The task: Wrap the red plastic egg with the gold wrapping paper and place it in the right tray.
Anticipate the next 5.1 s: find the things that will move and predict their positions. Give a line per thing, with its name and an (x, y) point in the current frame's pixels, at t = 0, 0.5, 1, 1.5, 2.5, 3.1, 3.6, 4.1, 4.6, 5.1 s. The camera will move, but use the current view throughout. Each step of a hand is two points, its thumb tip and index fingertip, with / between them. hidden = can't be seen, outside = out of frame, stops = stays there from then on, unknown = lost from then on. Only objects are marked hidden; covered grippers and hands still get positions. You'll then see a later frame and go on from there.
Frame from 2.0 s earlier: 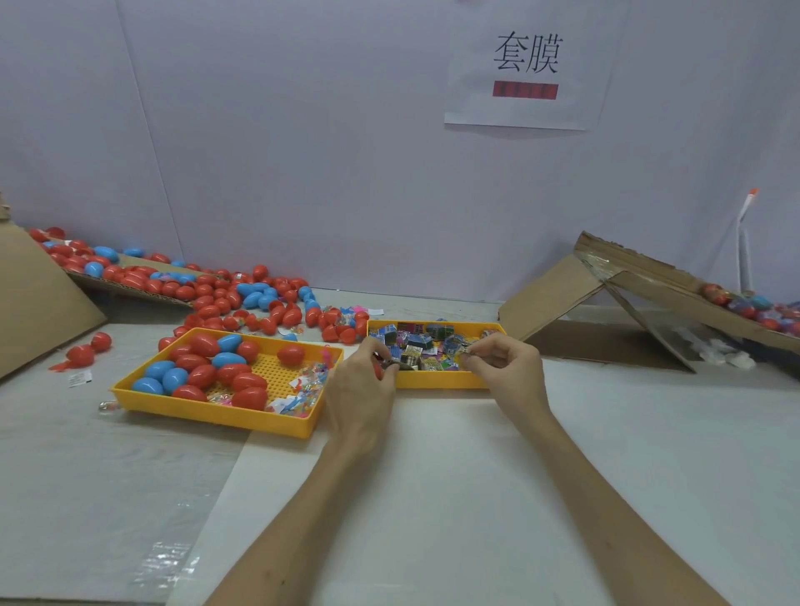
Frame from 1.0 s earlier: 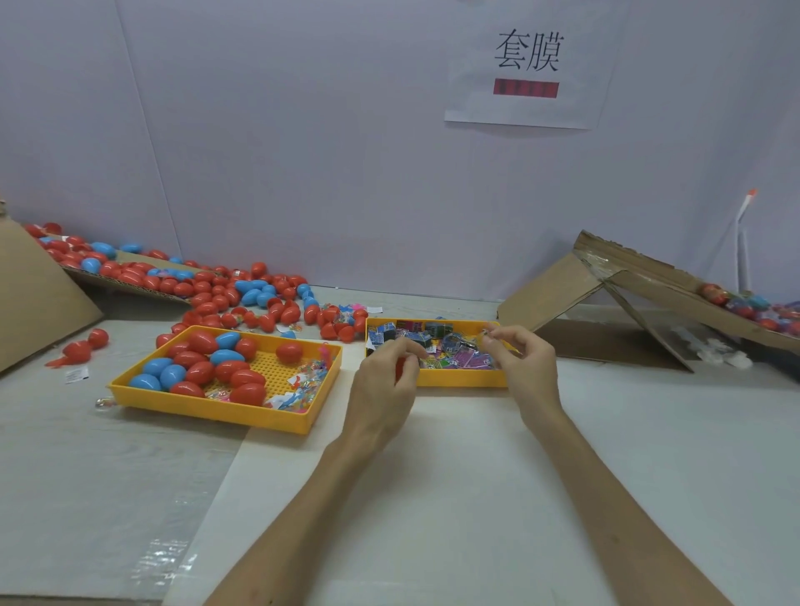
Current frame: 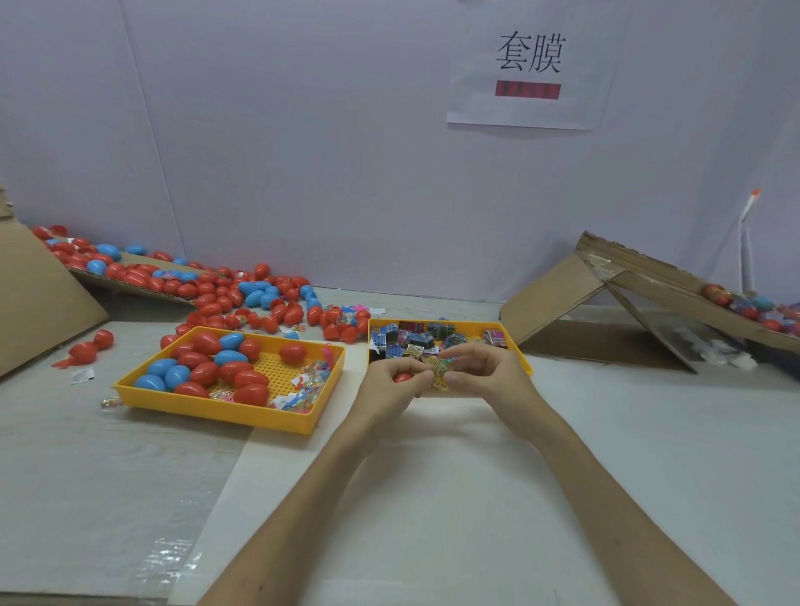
red plastic egg: (402, 377) (400, 379) (420, 364) (429, 367) (426, 372) stops
left hand: (431, 370)/(439, 376) (428, 374)/(431, 379) (415, 351)/(426, 346) (435, 362)/(431, 350) (441, 378)/(437, 355) (440, 377)/(434, 356) (444, 385)/(432, 366) (442, 388)/(428, 364) (441, 383)/(427, 364) (433, 377)/(428, 363)
right hand: (442, 376)/(438, 355) (450, 365)/(447, 347) (457, 361)/(460, 349) (457, 361)/(458, 349) (448, 368)/(449, 351) (450, 371)/(450, 355) (448, 380)/(441, 368) (451, 368)/(445, 362) (438, 376)/(436, 371) (436, 376)/(437, 374)

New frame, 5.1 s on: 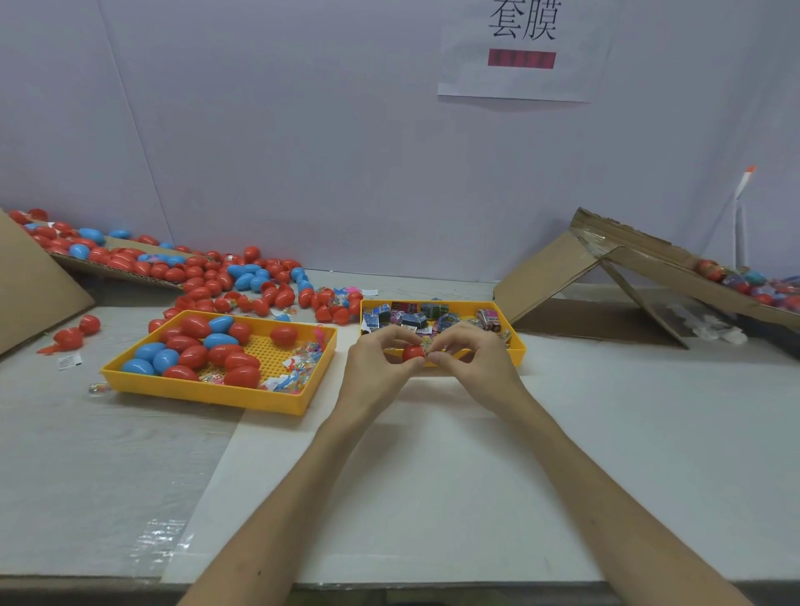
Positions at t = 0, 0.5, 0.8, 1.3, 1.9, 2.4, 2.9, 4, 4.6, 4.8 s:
red plastic egg: (414, 354) (414, 356) (412, 357) (412, 347) (410, 348) (415, 346) (416, 341) (417, 331) (418, 328) (421, 325)
gold wrapping paper: (425, 345) (424, 347) (422, 347) (426, 343) (424, 344) (423, 343) (428, 332) (414, 318) stops
left hand: (425, 356)/(420, 342) (430, 359)/(419, 343) (427, 362)/(417, 347) (422, 353)/(415, 334) (424, 353)/(415, 332) (427, 347)/(420, 333) (429, 342)/(423, 329) (407, 319)/(423, 322) (410, 321)/(430, 324) (411, 318)/(438, 323)
right hand: (428, 355)/(429, 353) (427, 355)/(425, 353) (427, 357)/(424, 355) (429, 348)/(430, 348) (428, 352)/(428, 349) (428, 344)/(424, 335) (430, 339)/(436, 304) (421, 339)/(426, 312) (426, 337)/(429, 316) (424, 332)/(431, 304)

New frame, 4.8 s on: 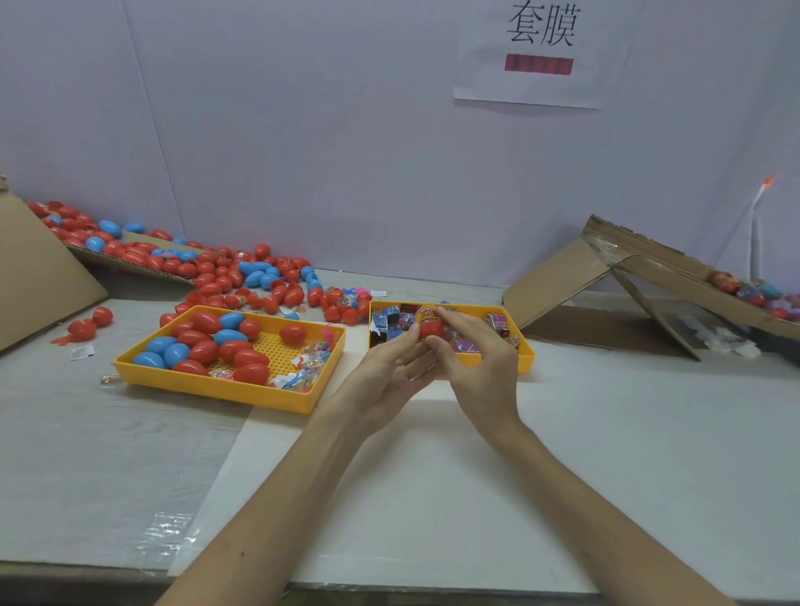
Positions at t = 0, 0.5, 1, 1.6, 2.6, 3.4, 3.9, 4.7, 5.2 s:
gold wrapping paper: (428, 315) (427, 318) (426, 317) (429, 316) (424, 321) (421, 323) (422, 327) (425, 330) (429, 336)
left hand: (422, 321)/(448, 327) (424, 322)/(449, 324) (422, 316)/(455, 319) (424, 326)/(444, 327) (419, 323)/(453, 325) (421, 316)/(453, 328) (429, 324)/(445, 338) (442, 333)/(438, 333) (444, 345)/(431, 322)
right hand: (434, 335)/(442, 307) (436, 338)/(437, 311) (436, 339)/(443, 315) (439, 337)/(443, 315) (436, 340)/(439, 311) (444, 330)/(438, 322) (445, 337)/(438, 328) (444, 339)/(444, 344) (446, 345)/(448, 349)

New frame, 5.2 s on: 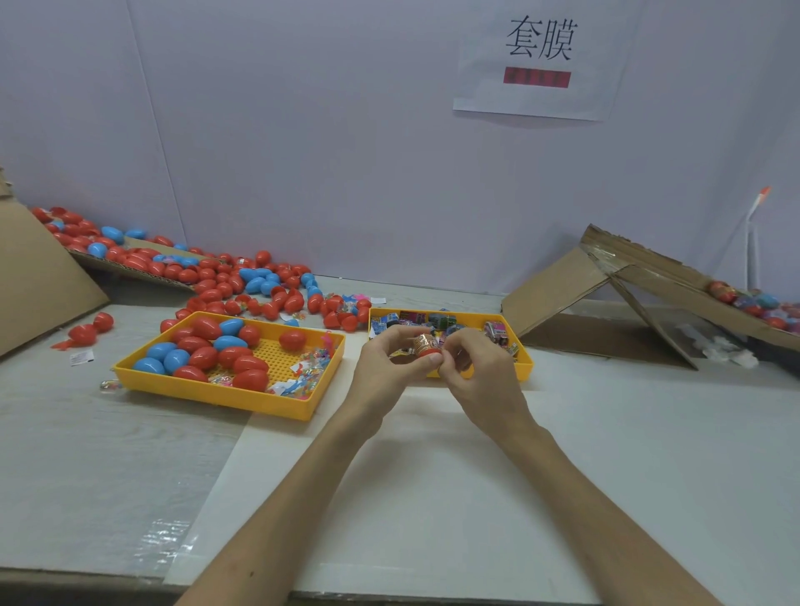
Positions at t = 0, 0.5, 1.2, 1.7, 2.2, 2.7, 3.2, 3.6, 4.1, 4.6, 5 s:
red plastic egg: (428, 349) (421, 343) (433, 345) (436, 349) (436, 352) (433, 349) (428, 352) (434, 348) (439, 352) (467, 304) hidden
gold wrapping paper: (428, 344) (424, 339) (436, 342) (438, 345) (439, 350) (436, 347) (432, 349) (436, 346) (439, 349) (467, 304) hidden
left hand: (442, 353)/(430, 330) (435, 348)/(422, 326) (433, 343)/(438, 331) (436, 348)/(441, 334) (434, 352)/(445, 337) (427, 343)/(436, 335) (421, 334)/(427, 333) (432, 342)/(439, 330) (434, 344)/(440, 340) (390, 314)/(411, 320) (386, 318)/(409, 324)
right hand: (445, 353)/(446, 357) (439, 348)/(438, 351) (447, 340)/(444, 342) (447, 345)/(437, 351) (451, 347)/(444, 356) (441, 348)/(442, 335) (440, 352)/(435, 336) (445, 346)/(434, 331) (446, 355)/(439, 348) (477, 306)/(469, 303) (518, 292)/(509, 284)

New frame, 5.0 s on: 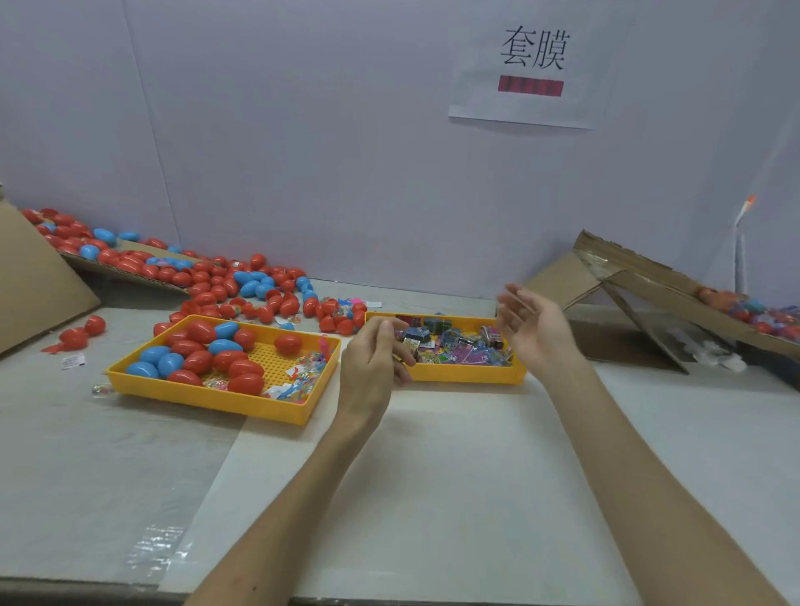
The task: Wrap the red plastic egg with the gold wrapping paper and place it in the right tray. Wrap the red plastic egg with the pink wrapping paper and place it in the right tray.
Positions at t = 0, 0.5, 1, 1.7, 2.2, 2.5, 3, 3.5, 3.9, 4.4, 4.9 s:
red plastic egg: (245, 385) (245, 385) (300, 370) (386, 348) (396, 363) (388, 363) (391, 376) (401, 370) (393, 365) stops
pink wrapping paper: hidden (465, 357) (460, 358) (446, 335) (428, 356) (421, 359) (424, 355) (438, 364) (436, 363) (429, 361) (428, 363)
left hand: (383, 322)/(405, 328) (332, 340)/(339, 315) (299, 362)/(292, 333) (383, 325)/(403, 327) (422, 356)/(427, 356) (413, 356)/(417, 363) (409, 352)/(418, 358) (430, 362)/(435, 356) (424, 357)/(421, 366) (420, 347)/(414, 365) (422, 349)/(414, 367)
right hand: (513, 296)/(504, 289) (451, 353)/(442, 347) (475, 353)/(457, 356) (445, 337)/(454, 328) (426, 359)/(420, 349) (428, 356)/(423, 353) (431, 359)/(434, 359) (439, 362)/(435, 368) (433, 344)/(426, 351) (423, 356)/(427, 337) (430, 355)/(428, 344)

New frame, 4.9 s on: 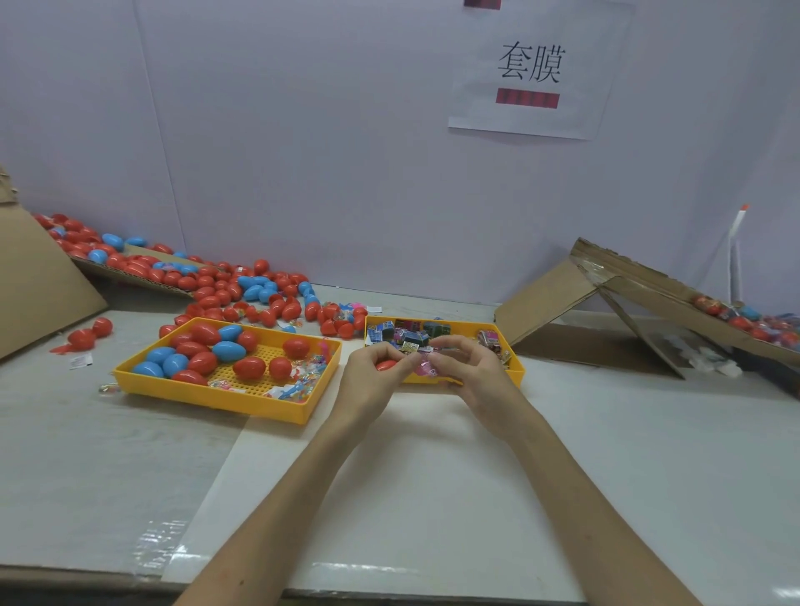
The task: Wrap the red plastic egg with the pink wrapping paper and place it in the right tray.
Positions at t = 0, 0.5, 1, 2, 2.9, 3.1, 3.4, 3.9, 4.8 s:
red plastic egg: (388, 365) (395, 373) (395, 373) (418, 354) (410, 362) (411, 363) (417, 356) stops
pink wrapping paper: (426, 365) (433, 365) (427, 363) (437, 350) (422, 357) stops
left hand: (421, 350)/(412, 368) (429, 370)/(418, 375) (423, 366)/(417, 375) (415, 344)/(420, 343) (412, 341)/(417, 351) (414, 342)/(418, 349) (420, 349)/(416, 343) stops
right hand: (428, 356)/(427, 346) (432, 353)/(436, 347) (431, 360)/(434, 345) (445, 350)/(445, 323) (422, 367)/(422, 351) (420, 359)/(422, 349) (428, 347)/(431, 346) (430, 348)/(427, 338) (427, 352)/(426, 348)

